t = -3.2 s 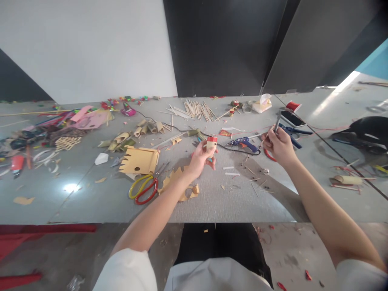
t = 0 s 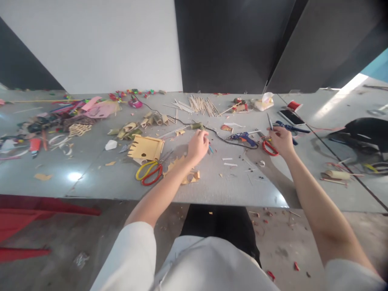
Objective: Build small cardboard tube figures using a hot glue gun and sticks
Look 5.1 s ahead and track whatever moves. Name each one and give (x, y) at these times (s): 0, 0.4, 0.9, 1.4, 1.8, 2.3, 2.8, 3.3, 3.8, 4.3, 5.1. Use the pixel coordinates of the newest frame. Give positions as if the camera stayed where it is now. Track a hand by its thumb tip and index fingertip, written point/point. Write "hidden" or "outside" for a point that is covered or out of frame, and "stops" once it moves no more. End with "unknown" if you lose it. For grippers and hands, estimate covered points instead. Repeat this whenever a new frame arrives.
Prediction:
plain greenish tube: (198, 126) (204, 127) (214, 123) (226, 141) (229, 138) (227, 141) (228, 147) (226, 147) (215, 140) (223, 141) (226, 145)
slim metal craft knife: hidden hidden hidden hidden (254, 135) (253, 128) (245, 143) (239, 147) (240, 148) (241, 146) (242, 143)
left hand: (205, 139)/(209, 137) (205, 128)/(205, 129) (215, 128)/(218, 113) (229, 145)/(227, 140) (232, 141)/(224, 132) (229, 137)/(221, 142) (233, 144)/(220, 149) (231, 146)/(216, 151) (223, 138)/(210, 145) (224, 136)/(221, 140) (231, 142)/(219, 148)
right hand: (268, 133)/(266, 132) (273, 133)/(269, 130) (270, 132)/(267, 132) (260, 136)/(258, 137) (256, 139)/(255, 140) (249, 137)/(249, 140) (238, 146)/(237, 146) (234, 147)/(235, 150) (233, 154)/(234, 156) (267, 126)/(270, 132) (234, 147)/(234, 147)

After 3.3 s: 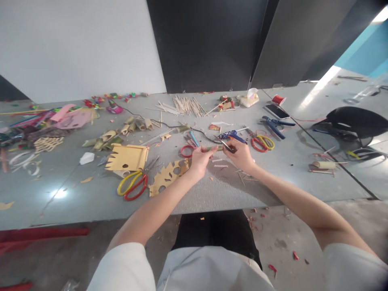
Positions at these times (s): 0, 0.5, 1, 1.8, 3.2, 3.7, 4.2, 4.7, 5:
plain greenish tube: (213, 149) (201, 143) (208, 142) (212, 147) (223, 154) (203, 141) (167, 170) (167, 186) (181, 182)
tan cardboard sheet with holes: (169, 176) (169, 176) (169, 176) (169, 176) (169, 176) (169, 176) (169, 176) (169, 176) (186, 177)
slim metal craft knife: (227, 146) (228, 149) (229, 146) (229, 143) (244, 128) hidden hidden hidden hidden
left hand: (219, 146)/(204, 153) (210, 139)/(197, 147) (210, 137)/(208, 142) (218, 143)/(206, 150) (228, 159)/(220, 154) (215, 148)/(213, 140) (178, 176)/(172, 170) (176, 190)/(177, 180) (189, 186)/(190, 178)
right hand: (222, 148)/(224, 150) (221, 156)/(223, 157) (253, 122)/(257, 128) (222, 148)/(222, 148) (238, 133)/(240, 138) (263, 130)/(265, 127) (258, 130)/(258, 131) (255, 131)/(256, 131) (254, 131)/(255, 131)

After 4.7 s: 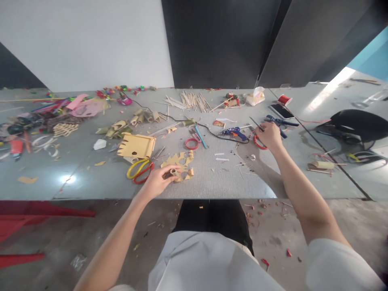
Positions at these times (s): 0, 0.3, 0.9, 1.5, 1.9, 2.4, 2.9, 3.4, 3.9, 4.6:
plain greenish tube: (172, 172) (185, 170) (201, 161) (199, 161) (198, 161) (202, 156) (203, 161) stops
tan cardboard sheet with holes: (178, 167) (190, 165) (195, 163) (198, 159) (192, 168) stops
left hand: (179, 177)/(180, 169) (191, 175)/(193, 168) (201, 164)/(206, 165) (201, 167)/(215, 166) (200, 164)/(209, 161) (209, 164)/(205, 158) (207, 168)/(207, 162) stops
right hand: (257, 129)/(258, 129) (257, 129)/(258, 129) (266, 135)/(267, 136) (221, 164)/(218, 166) (215, 171)/(210, 171) (215, 171)/(210, 170) (217, 170)/(211, 171) (217, 170)/(211, 172) (217, 171)/(212, 172) (219, 160)/(216, 160)

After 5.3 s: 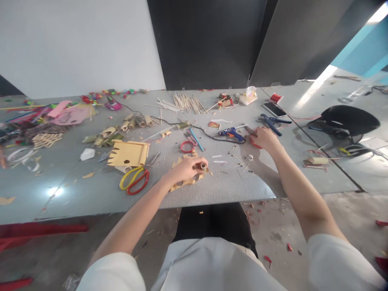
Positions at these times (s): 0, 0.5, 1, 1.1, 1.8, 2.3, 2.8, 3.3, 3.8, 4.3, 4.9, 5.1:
plain greenish tube: (202, 167) (201, 167) (203, 167) (202, 168) (201, 167) (200, 149) (222, 140) (216, 152) (211, 148) (213, 150) (201, 153) (193, 164)
slim metal craft knife: hidden hidden (250, 137) (239, 149) (231, 154) (237, 145) (239, 146) (228, 148) (224, 151) (224, 149) (226, 144) (227, 149)
left hand: (203, 171)/(206, 168) (203, 172)/(206, 168) (204, 172)/(209, 167) (204, 172)/(209, 169) (206, 172)/(210, 163) (199, 149)/(197, 147) (221, 145)/(213, 143) (222, 155)/(219, 157) (213, 153)/(212, 152) (214, 154)/(212, 155) (206, 157)/(201, 154) (198, 172)/(198, 168)

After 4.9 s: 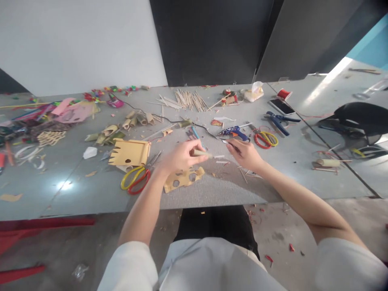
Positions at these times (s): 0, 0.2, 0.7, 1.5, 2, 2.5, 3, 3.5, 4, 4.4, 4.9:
plain greenish tube: (203, 154) (195, 165) (195, 167) (203, 167) (202, 167) (200, 163) (199, 165) (195, 163) (195, 165) (194, 165) (197, 166)
tan cardboard sheet with holes: (184, 177) (184, 177) (184, 177) (184, 177) (184, 177) (184, 177) (184, 177) (184, 177) (186, 184) (196, 192) (194, 194)
slim metal craft knife: (230, 145) (231, 149) (224, 153) (223, 160) (218, 167) (219, 187) (212, 189) (229, 175) (213, 161) (218, 156) (216, 156)
left hand: (208, 159)/(203, 155) (200, 173)/(199, 169) (199, 175)/(202, 172) (206, 173)/(207, 171) (206, 173)/(209, 162) (206, 167)/(209, 164) (207, 163)/(212, 166) (202, 164)/(204, 168) (195, 164)/(202, 167) (197, 162)/(204, 167) (206, 167)/(208, 167)
right hand: (229, 147)/(223, 144) (226, 149)/(222, 146) (219, 156)/(219, 157) (224, 160)/(219, 162) (223, 165)/(220, 166) (226, 191)/(215, 183) (218, 194)/(211, 184) (225, 179)/(223, 185) (206, 174)/(210, 170) (212, 167)/(217, 166) (212, 167)/(215, 166)

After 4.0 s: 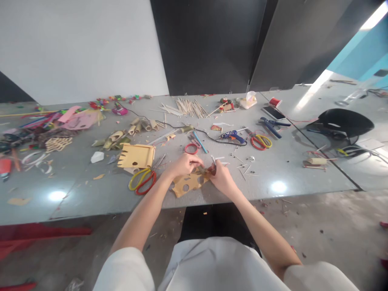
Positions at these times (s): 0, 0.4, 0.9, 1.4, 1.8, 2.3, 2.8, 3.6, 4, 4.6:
plain greenish tube: (198, 166) (197, 165) (200, 166) (202, 166) (203, 166) (202, 165) (203, 166) (207, 168) stops
tan cardboard sheet with holes: (191, 182) (201, 189) stops
slim metal craft knife: (214, 162) (219, 157) (217, 157) (218, 157) (216, 159) (214, 158) (219, 161) (220, 178) (219, 175) (221, 174)
left hand: (198, 164)/(204, 167) (200, 163)/(207, 166) (208, 166)/(210, 167) (212, 169)/(213, 167) stops
right hand: (208, 174)/(211, 170) (213, 167)/(218, 166) (213, 167)/(216, 166) (214, 169)/(217, 166) (213, 170)/(217, 169) (214, 170)/(216, 168) (215, 166)/(218, 165) (223, 180)/(221, 181) (224, 177)/(221, 178) (223, 176)/(223, 180)

